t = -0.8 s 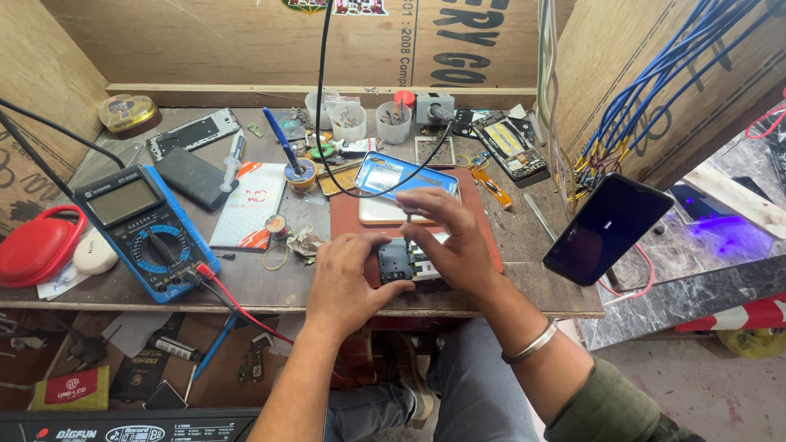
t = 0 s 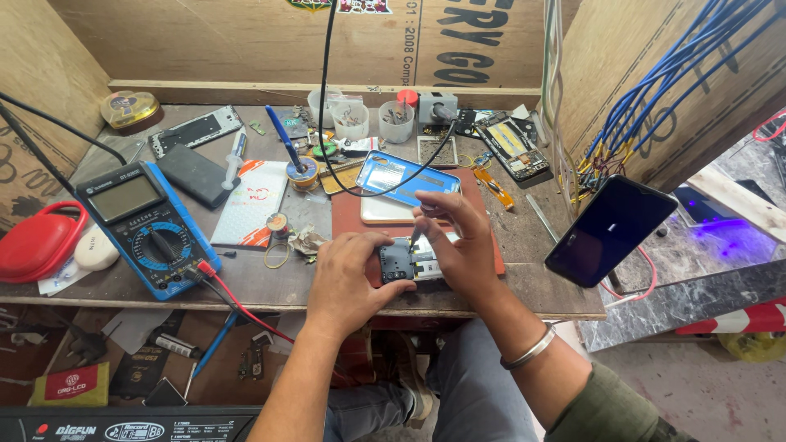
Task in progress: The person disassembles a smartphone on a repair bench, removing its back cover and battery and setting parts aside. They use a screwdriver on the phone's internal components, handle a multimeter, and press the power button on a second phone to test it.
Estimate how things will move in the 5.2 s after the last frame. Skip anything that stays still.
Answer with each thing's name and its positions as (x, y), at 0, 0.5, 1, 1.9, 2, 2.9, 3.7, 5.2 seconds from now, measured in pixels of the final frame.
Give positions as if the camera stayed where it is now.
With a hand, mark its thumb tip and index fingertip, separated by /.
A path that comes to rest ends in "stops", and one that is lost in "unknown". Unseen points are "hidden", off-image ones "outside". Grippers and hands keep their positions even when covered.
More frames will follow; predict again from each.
small precision screwdriver: (420, 225) (428, 213) (473, 177) (428, 199) (426, 198) (407, 215) (410, 219) (473, 170)
right hand: (418, 221)/(420, 194) (422, 233)/(440, 169) (461, 181)/(468, 174) (418, 212)/(443, 155) (414, 216)/(435, 159) (402, 211)/(398, 185) (410, 214)/(406, 187) (456, 174)/(460, 170)

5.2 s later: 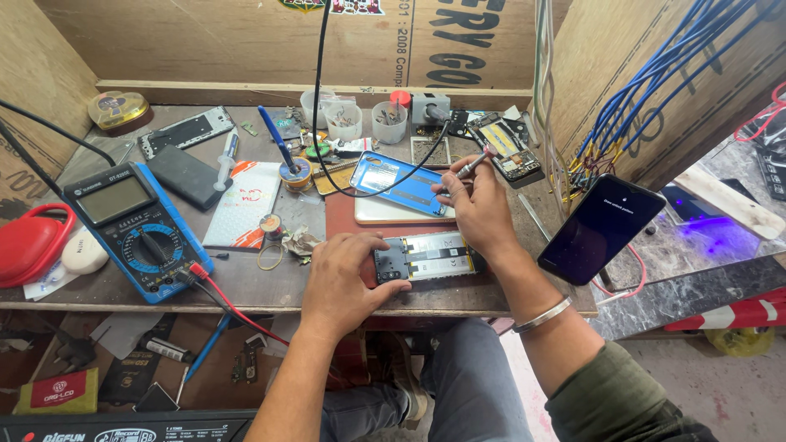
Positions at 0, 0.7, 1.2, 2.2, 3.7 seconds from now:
small precision screwdriver: (465, 171) (592, 300) (620, 276) (492, 261) (478, 270)
black smartphone with working screen: (603, 230) (603, 230) (589, 233) (439, 255) (435, 261)
left hand: (405, 287)/(383, 248) (401, 287)/(378, 252) (394, 288)/(372, 249) (388, 255)/(435, 226) (387, 258)/(443, 231)
right hand: (449, 174)/(453, 170) (559, 285)/(569, 281) (593, 259)/(612, 242) (463, 260)/(457, 239) (445, 302)/(461, 236)

